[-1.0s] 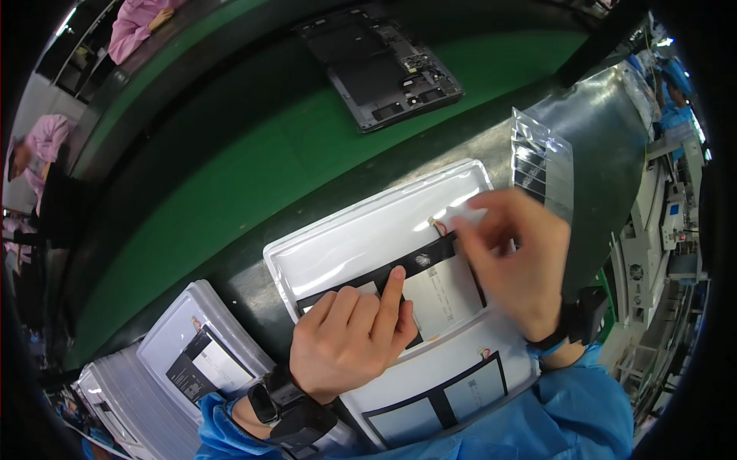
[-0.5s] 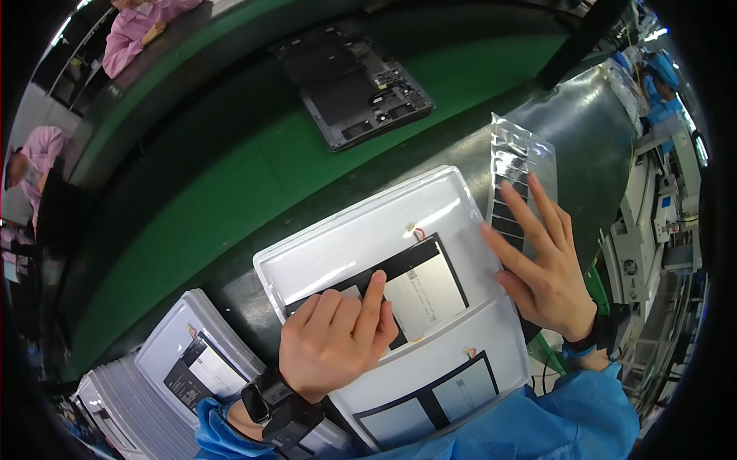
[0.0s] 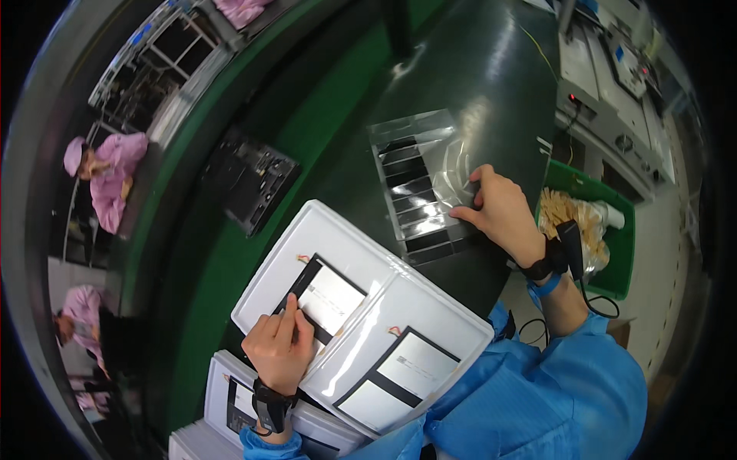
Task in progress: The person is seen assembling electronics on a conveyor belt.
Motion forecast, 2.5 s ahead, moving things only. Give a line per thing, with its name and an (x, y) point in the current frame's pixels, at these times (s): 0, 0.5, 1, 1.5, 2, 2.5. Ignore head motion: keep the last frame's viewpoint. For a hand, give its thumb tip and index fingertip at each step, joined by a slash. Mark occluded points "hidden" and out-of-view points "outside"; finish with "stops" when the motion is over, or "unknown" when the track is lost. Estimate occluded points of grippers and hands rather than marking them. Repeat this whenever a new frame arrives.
clear plastic sheet with black tape strips: (419, 186) (452, 197) (498, 200) (476, 209) (466, 216) (466, 216)
black tape strip: hidden hidden (476, 264) (440, 232) (430, 361) (438, 365)
left hand: (296, 315)/(295, 298) (482, 283)/(471, 257) (472, 276)/(477, 241) (425, 253)/(418, 241) (420, 375)/(388, 356) (424, 384)/(402, 370)
right hand: (458, 216)/(481, 194) (484, 229)/(482, 202) (490, 227)/(477, 198) (482, 220)/(480, 185) (513, 171)/(507, 147) (452, 348)/(451, 344)

